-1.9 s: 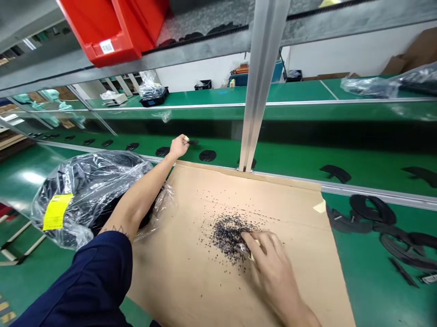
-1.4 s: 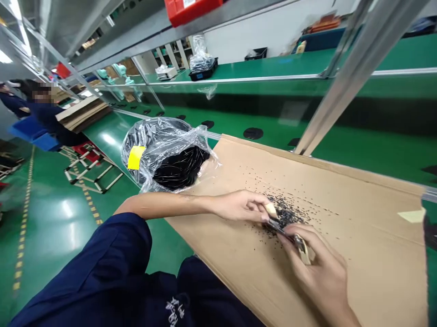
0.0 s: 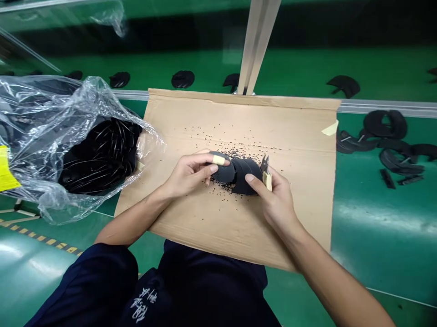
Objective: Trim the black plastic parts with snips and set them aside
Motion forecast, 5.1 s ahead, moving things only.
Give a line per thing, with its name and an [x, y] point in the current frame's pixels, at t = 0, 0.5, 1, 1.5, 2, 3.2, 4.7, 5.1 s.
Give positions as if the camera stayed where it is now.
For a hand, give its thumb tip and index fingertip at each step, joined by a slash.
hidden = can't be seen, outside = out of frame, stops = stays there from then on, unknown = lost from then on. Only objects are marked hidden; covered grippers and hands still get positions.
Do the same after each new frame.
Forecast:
snips with yellow taped handles: [266, 174] [258, 179] [258, 180] [261, 179] [256, 182] [250, 191] [249, 185] [247, 186]
black crescent-shaped plastic part: [247, 176] [239, 178] [239, 177] [234, 184] [234, 187] [228, 187] [223, 181] [221, 183]
black oval plastic disc: [221, 169] [223, 175] [225, 176] [226, 182] [226, 186] [218, 186] [218, 180] [216, 182]
left hand: [221, 168]/[226, 155] [223, 171]/[227, 156] [226, 173]/[229, 157] [228, 179]/[235, 164] [230, 185]/[238, 170] [230, 193]/[232, 178] [228, 187]/[231, 172] [228, 189]/[231, 177]
right hand: [244, 172]/[243, 168] [236, 177]/[238, 173] [234, 178]/[236, 174] [235, 178]/[242, 173] [232, 182]/[242, 182] [232, 187]/[231, 187] [239, 186]/[236, 171] [242, 186]/[235, 174]

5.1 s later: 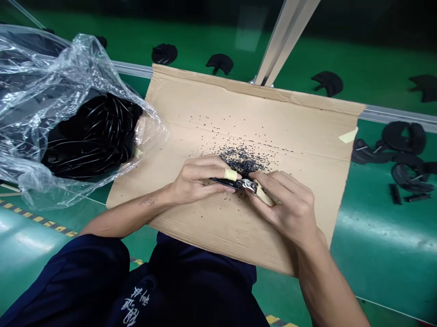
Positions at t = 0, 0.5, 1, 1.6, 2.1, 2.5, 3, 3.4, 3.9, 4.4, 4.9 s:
snips with yellow taped handles: [257, 190] [261, 186] [259, 183] [279, 191] [259, 187] [258, 189] [254, 190] [267, 187] [256, 184] [255, 188] [259, 201]
black crescent-shaped plastic part: [230, 183] [230, 182] [221, 173] [237, 180] [236, 185] [235, 189] [235, 190] [236, 181] [243, 50] [234, 56] [234, 56]
black crescent-shaped plastic part: [220, 63] [220, 63] [220, 63] [220, 63] [220, 63] [220, 63] [220, 63] [220, 63] [220, 63] [211, 41] [238, 216]
black oval plastic disc: [224, 182] [225, 180] [215, 173] [230, 178] [229, 182] [229, 186] [229, 187] [228, 177] [238, 49] [232, 57] [232, 57]
left hand: [236, 191]/[242, 179] [238, 193]/[242, 178] [234, 177]/[235, 162] [227, 176]/[239, 171] [231, 181]/[241, 175] [232, 183]/[244, 180] [231, 186]/[240, 182] [230, 182]/[236, 171] [240, 57]/[246, 44] [212, 44]/[204, 37] [230, 171]/[233, 170]
right hand: [250, 188]/[245, 174] [253, 183]/[247, 177] [247, 181]/[248, 172] [263, 183]/[258, 175] [256, 182]/[252, 172] [258, 181]/[250, 174] [261, 183]/[251, 176] [257, 181]/[252, 174] [260, 179]/[253, 172] [261, 183]/[252, 172] [248, 192]/[242, 184]

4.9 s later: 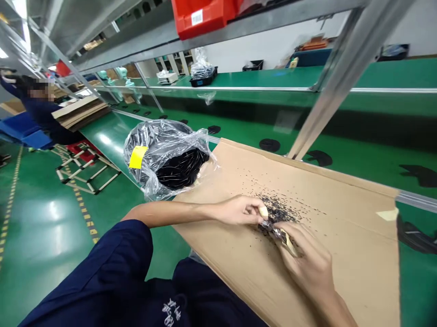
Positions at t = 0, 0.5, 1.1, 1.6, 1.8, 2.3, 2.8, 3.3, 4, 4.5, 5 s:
snips with yellow taped handles: [285, 240] [304, 230] [307, 228] [302, 231] [301, 231] [298, 234] [294, 244] [308, 223] [298, 232] [288, 244] [287, 245]
black crescent-shaped plastic part: [270, 227] [278, 225] [281, 226] [278, 227] [277, 227] [272, 224] [271, 230] [265, 220] [266, 225] [267, 231] [268, 232]
black oval plastic disc: hidden hidden [268, 212] [266, 219] [265, 219] [261, 218] [263, 223] [260, 216] [261, 221] [261, 224] [263, 225]
left hand: [261, 215]/[264, 216] [187, 154]/[190, 155] [273, 211]/[270, 200] [272, 220]/[278, 207] [271, 220]/[276, 207] [272, 221]/[271, 219] [274, 231]/[281, 221] [272, 227]/[273, 217] [272, 228]/[272, 220] [273, 233]/[276, 223] [272, 229]/[276, 223]
right hand: [276, 232]/[272, 221] [279, 220]/[286, 228] [285, 221]/[286, 221] [281, 220]/[281, 220] [280, 221]/[282, 221] [277, 225]/[283, 219] [274, 233]/[275, 229] [296, 217]/[289, 220] [283, 225]/[283, 218] [274, 234]/[274, 231] [275, 236]/[274, 233]

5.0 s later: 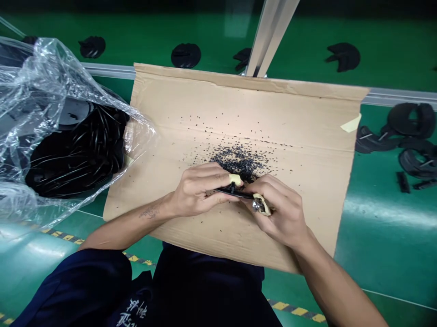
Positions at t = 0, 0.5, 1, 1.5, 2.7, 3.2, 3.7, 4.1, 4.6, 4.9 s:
snips with yellow taped handles: [260, 204] [260, 205] [266, 193] [268, 215] [258, 189] [259, 191] [259, 192] [255, 185] [265, 193] [247, 203]
black crescent-shaped plastic part: [237, 193] [237, 193] [224, 179] [233, 195] [230, 184] [229, 187] [228, 190] [229, 187] [231, 182] [234, 187]
black oval plastic disc: [229, 191] [230, 191] [218, 177] [227, 193] [225, 182] [224, 185] [223, 189] [225, 187] [225, 180] [230, 186]
left hand: [240, 196]/[244, 185] [240, 197]/[245, 185] [238, 188]/[230, 175] [232, 188]/[238, 187] [238, 191]/[245, 177] [238, 193]/[247, 181] [236, 190]/[246, 183] [235, 189]/[245, 180] [236, 186]/[235, 172] [229, 184]/[239, 180]
right hand: [245, 196]/[244, 196] [244, 195]/[243, 196] [241, 192]/[248, 182] [250, 200]/[244, 199] [253, 184]/[250, 182] [261, 183]/[251, 184] [253, 185]/[248, 191] [260, 182]/[252, 177] [246, 187]/[247, 184] [247, 191]/[243, 188]

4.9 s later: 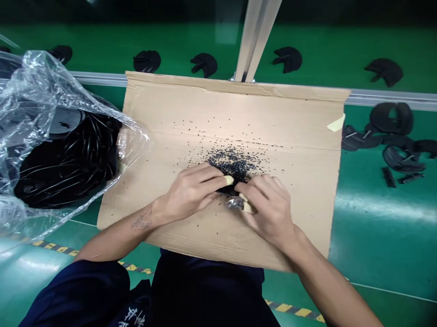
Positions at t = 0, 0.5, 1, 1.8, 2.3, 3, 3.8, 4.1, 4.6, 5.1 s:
snips with yellow taped handles: [240, 203] [256, 179] [252, 189] [249, 193] [255, 178] [261, 177] [270, 192] [286, 174] [275, 177] [265, 181]
black crescent-shaped plastic part: [229, 188] [225, 181] [226, 191] [225, 193] [226, 162] [204, 54] stops
black crescent-shaped plastic part: [204, 64] [204, 64] [204, 64] [204, 64] [204, 64] [190, 60] [246, 190] [258, 184] [251, 185] [243, 181]
black oval plastic disc: [225, 187] [218, 180] [220, 189] [219, 191] [216, 160] [201, 54] stops
left hand: [222, 185]/[231, 181] [218, 176]/[229, 171] [222, 184]/[232, 179] [225, 189]/[233, 183] [218, 155]/[229, 147] [184, 59]/[182, 51] [175, 151]/[176, 148] [64, 117]/[77, 122] [233, 173]/[231, 158] [232, 175]/[231, 158]
right hand: [240, 191]/[236, 188] [253, 182]/[246, 160] [250, 184]/[245, 173] [250, 186]/[240, 181] [258, 175]/[252, 165] [268, 171]/[261, 163] [245, 187]/[251, 175] [257, 173]/[260, 171] [250, 180]/[249, 167] [241, 179]/[243, 171]

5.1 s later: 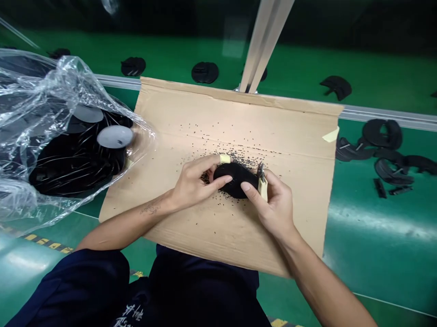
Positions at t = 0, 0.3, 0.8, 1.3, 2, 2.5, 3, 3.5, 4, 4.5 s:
snips with yellow taped handles: [262, 183] [264, 184] [257, 193] [256, 195] [261, 186] [249, 190] [249, 190] [248, 193] [249, 184] [235, 205]
black crescent-shaped plastic part: [242, 181] [243, 181] [233, 185] [231, 189] [217, 181] [221, 185] [220, 186] [219, 187] [218, 178] [228, 187]
black oval plastic disc: [227, 177] [228, 177] [223, 183] [224, 188] [212, 180] [216, 184] [216, 185] [214, 186] [213, 179] [224, 185]
left hand: [233, 175]/[232, 160] [234, 175]/[233, 163] [235, 190]/[239, 177] [236, 195]/[239, 178] [232, 189]/[233, 172] [232, 194]/[233, 181] [232, 195]/[233, 183] [232, 198]/[232, 184] [230, 186]/[231, 174] [221, 179]/[231, 177]
right hand: [240, 179]/[243, 172] [242, 181]/[244, 174] [246, 184]/[242, 183] [237, 189]/[239, 188] [240, 186]/[245, 178] [244, 187]/[240, 181] [244, 186]/[237, 179] [241, 189]/[238, 188] [243, 184]/[238, 172] [239, 191]/[231, 191]

